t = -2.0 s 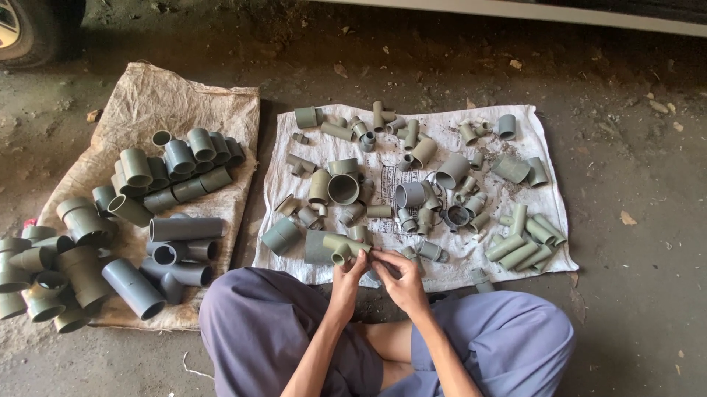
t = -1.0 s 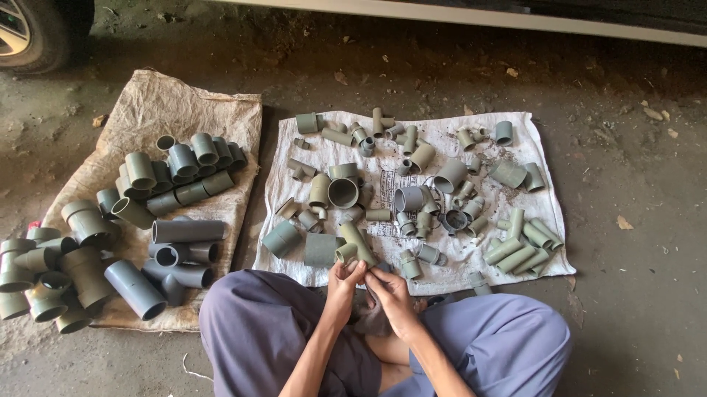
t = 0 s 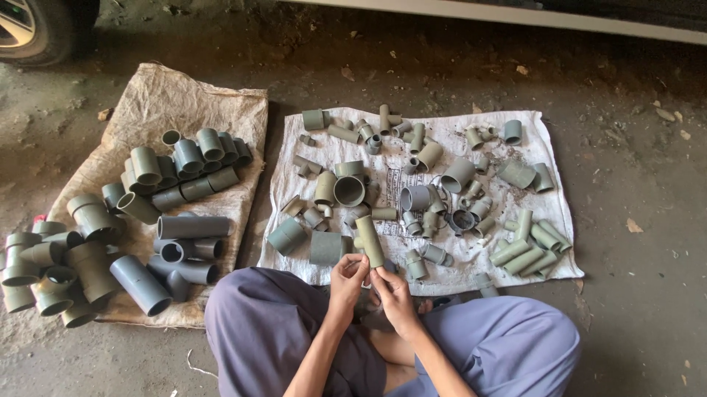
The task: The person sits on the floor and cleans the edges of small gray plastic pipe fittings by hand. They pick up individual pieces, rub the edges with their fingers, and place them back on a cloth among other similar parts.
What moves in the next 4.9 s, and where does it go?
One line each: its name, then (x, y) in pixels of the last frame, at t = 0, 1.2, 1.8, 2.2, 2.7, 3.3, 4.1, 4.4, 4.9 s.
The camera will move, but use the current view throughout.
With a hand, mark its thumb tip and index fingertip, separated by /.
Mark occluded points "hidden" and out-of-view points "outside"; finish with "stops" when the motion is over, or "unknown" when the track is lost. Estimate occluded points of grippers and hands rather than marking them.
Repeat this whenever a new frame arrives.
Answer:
right hand: (372, 274)/(368, 285) (366, 281)/(364, 291) (369, 278)/(361, 266) (368, 281)/(363, 287) (367, 278)/(360, 264) (369, 280)/(367, 261) (369, 279)/(364, 263) (368, 283)/(362, 278) (367, 278)/(363, 265)

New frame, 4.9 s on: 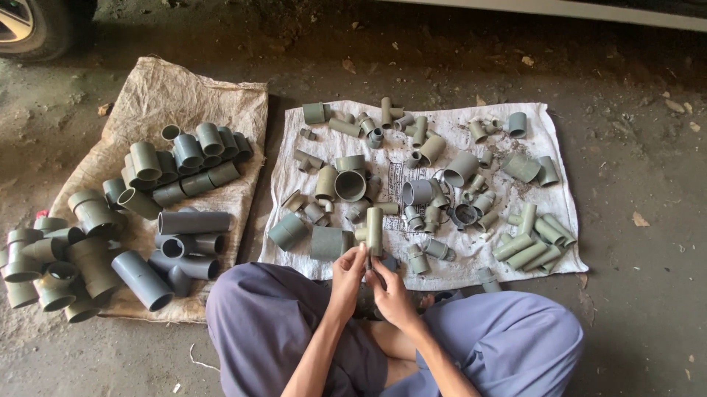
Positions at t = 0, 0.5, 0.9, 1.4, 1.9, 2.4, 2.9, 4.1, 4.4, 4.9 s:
gray-green plastic tee pipe fitting: (373, 232) (361, 231) (354, 235) (340, 234) (371, 243) (386, 258) (383, 264) (361, 237) (362, 238) (367, 239)
brownish-gray rag: (368, 303) (368, 304) (368, 307) (383, 315) (406, 292) (410, 286) (417, 290) (374, 305) (369, 306) (371, 314)
left hand: (365, 245)/(375, 250) (362, 246)/(371, 240) (359, 245)/(364, 239) (340, 241)/(342, 230) (361, 251)/(371, 233) (370, 261)/(389, 245) (366, 263)/(385, 260) (366, 251)/(353, 236) (367, 253)/(354, 235) (371, 256)/(358, 243)
right hand: (368, 272)/(364, 260) (371, 273)/(361, 257) (363, 276)/(358, 258) (371, 272)/(357, 260) (415, 252)/(407, 238) (413, 243)/(412, 233) (408, 249)/(405, 249) (381, 262)/(375, 252) (373, 266)/(369, 265) (377, 269)/(369, 268)

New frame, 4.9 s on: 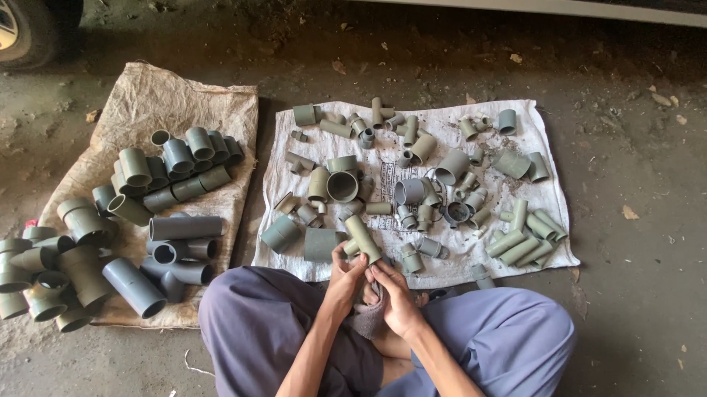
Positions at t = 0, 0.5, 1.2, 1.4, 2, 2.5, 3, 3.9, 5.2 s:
left hand: (367, 257)/(354, 243) (364, 249)/(362, 239) (363, 249)/(363, 240) (365, 248)/(367, 246) (367, 249)/(361, 239) (370, 256)/(370, 251) (365, 253)/(367, 248) (366, 252)/(372, 255) (357, 251)/(365, 257)
right hand: (373, 269)/(365, 268) (367, 262)/(357, 257) (364, 265)/(353, 270) (362, 269)/(355, 280) (374, 263)/(371, 255) (369, 268)/(366, 280) (369, 265)/(367, 273) (368, 266)/(361, 261) (362, 270)/(354, 266)

